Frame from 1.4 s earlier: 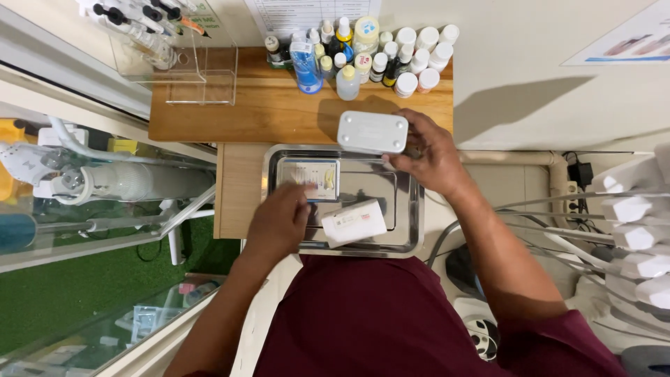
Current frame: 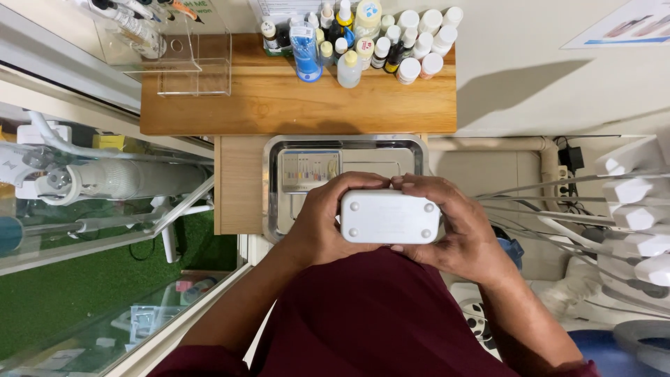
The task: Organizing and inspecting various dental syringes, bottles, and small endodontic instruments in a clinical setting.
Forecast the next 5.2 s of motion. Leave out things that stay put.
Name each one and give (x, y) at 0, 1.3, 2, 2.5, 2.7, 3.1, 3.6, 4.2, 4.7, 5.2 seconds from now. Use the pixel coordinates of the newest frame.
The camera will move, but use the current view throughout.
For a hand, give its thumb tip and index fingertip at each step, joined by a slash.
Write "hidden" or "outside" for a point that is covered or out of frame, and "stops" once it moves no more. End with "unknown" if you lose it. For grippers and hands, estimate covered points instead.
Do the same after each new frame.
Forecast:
white endodontic file box with black perforated insert: (388, 219) (363, 197) (372, 180) (372, 182) (369, 182) (368, 182) (366, 183) (369, 182) stops
white rounded box lid: (389, 217) (393, 124) (378, 130) stops
left hand: (384, 244)/(378, 185) (369, 231)/(356, 181) (378, 218)/(359, 155) stops
right hand: (394, 246)/(405, 191) (393, 151)/(411, 114) (435, 152)/(424, 139) (424, 163)/(417, 156) (442, 143)/(438, 136) (444, 139)/(443, 133) (421, 159)/(419, 152) (422, 163)/(411, 154) (432, 166)/(419, 159) (431, 164)/(421, 160)

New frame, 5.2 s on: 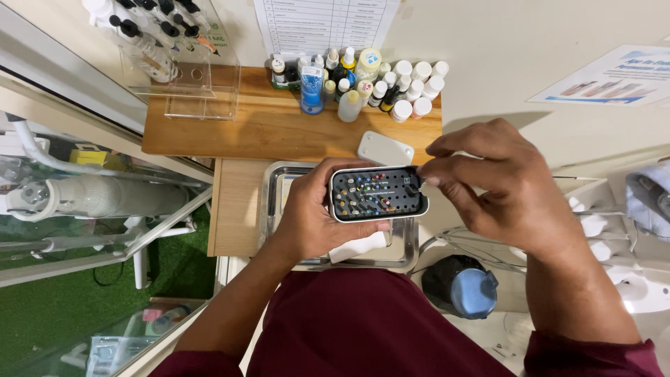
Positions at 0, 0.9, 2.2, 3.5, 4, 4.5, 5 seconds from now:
white endodontic file box with black perforated insert: (379, 194) (382, 199) (390, 189) (402, 198) stops
left hand: (384, 228)/(366, 169) (387, 230)/(369, 165) (397, 229)/(378, 165) (406, 240)/(389, 158) (407, 237)/(390, 158) (407, 238)/(391, 162) (408, 236)/(394, 165)
right hand: (434, 180)/(427, 175) (397, 188)/(393, 178) (433, 166)/(439, 162) (446, 184)/(452, 176) (441, 183)/(445, 172) (438, 192)/(430, 178) (452, 200)/(426, 175)

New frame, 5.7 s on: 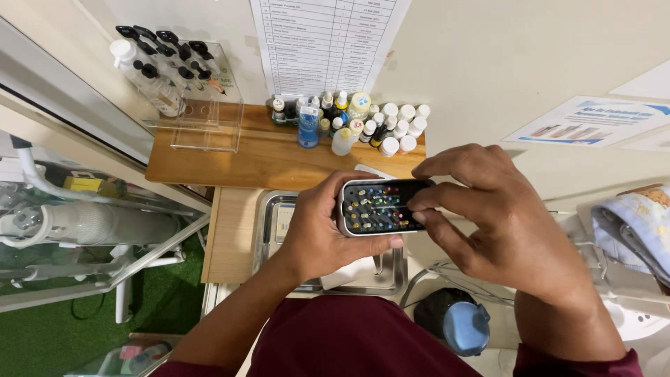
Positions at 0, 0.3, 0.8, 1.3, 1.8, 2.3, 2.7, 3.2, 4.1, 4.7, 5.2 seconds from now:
white endodontic file box with black perforated insert: (388, 207) (392, 207) (396, 210) (394, 207) (391, 204) (392, 207) (386, 198) (397, 154) (389, 202) (393, 201) (397, 199)
red-handled endodontic file: hidden hidden hidden hidden (440, 184) (453, 178) (480, 166) (458, 145) hidden hidden hidden
left hand: (397, 246)/(381, 186) (400, 241)/(378, 179) (404, 245)/(383, 182) (403, 247)/(386, 187) (398, 242)/(380, 184) (400, 241)/(381, 184) (397, 233)/(376, 175) (407, 195)/(383, 125) (400, 239)/(378, 166) (403, 240)/(380, 166) (406, 240)/(385, 171)
right hand: (423, 219)/(419, 206) (415, 227)/(412, 212) (418, 229)/(410, 214) (416, 220)/(414, 206) (449, 183)/(446, 180) (465, 180)/(457, 173) (490, 168)/(483, 165) (484, 143)/(479, 146) (426, 209)/(425, 199) (434, 224)/(420, 207) (439, 225)/(421, 208)

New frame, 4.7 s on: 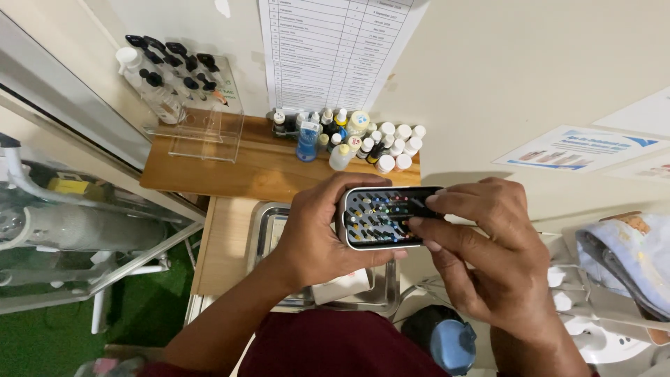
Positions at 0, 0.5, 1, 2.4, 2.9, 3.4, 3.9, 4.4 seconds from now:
white endodontic file box with black perforated insert: (393, 218) (396, 217) (402, 221) (399, 231) (399, 226) (395, 220) stops
left hand: (401, 256)/(382, 184) (404, 257)/(385, 189) (409, 259)/(389, 195) (412, 266)/(392, 210) (400, 264)/(386, 192) (397, 255)/(382, 186) (401, 257)/(385, 190) (402, 257)/(381, 191)
right hand: (432, 242)/(420, 225) (436, 243)/(421, 226) (396, 242)/(392, 224) (401, 242)/(377, 218) (473, 196)/(460, 183) (474, 223)/(468, 206) (462, 235)/(448, 215) (389, 274)/(367, 222)

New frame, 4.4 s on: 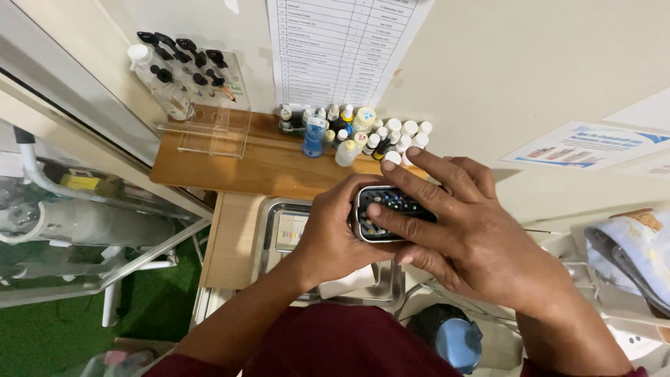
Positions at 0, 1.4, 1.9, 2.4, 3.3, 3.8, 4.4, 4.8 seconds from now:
white endodontic file box with black perforated insert: (400, 214) (387, 214) (413, 208) (420, 208) (414, 216) (405, 217) (395, 218) (395, 219)
yellow-handled endodontic file: hidden hidden (477, 189) (480, 181) (473, 199) (421, 229) hidden hidden
left hand: (408, 252)/(387, 186) (406, 244)/(392, 183) (422, 247)/(401, 186) (429, 249)/(407, 185) (422, 259)/(400, 181) (418, 258)/(412, 189) (409, 253)/(407, 184) (407, 253)/(408, 184)
right hand: (396, 267)/(373, 216) (403, 244)/(389, 224) (473, 194)/(481, 194) (481, 184)/(488, 180) (475, 201)/(477, 200) (430, 227)/(442, 218) (405, 254)/(401, 234) (397, 252)/(396, 235)

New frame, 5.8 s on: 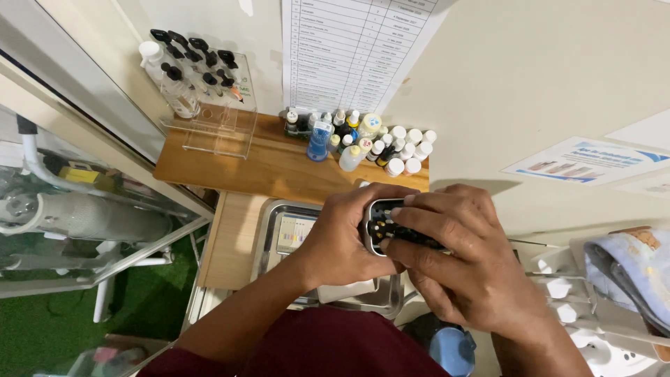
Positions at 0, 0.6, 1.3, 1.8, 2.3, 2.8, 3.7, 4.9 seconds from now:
right hand: (407, 265)/(392, 245) (413, 261)/(412, 240) (422, 257)/(421, 238) (415, 247)/(412, 230) (416, 247)/(414, 232) (438, 247)/(421, 231) (455, 251)/(437, 239) (423, 251)/(419, 232)

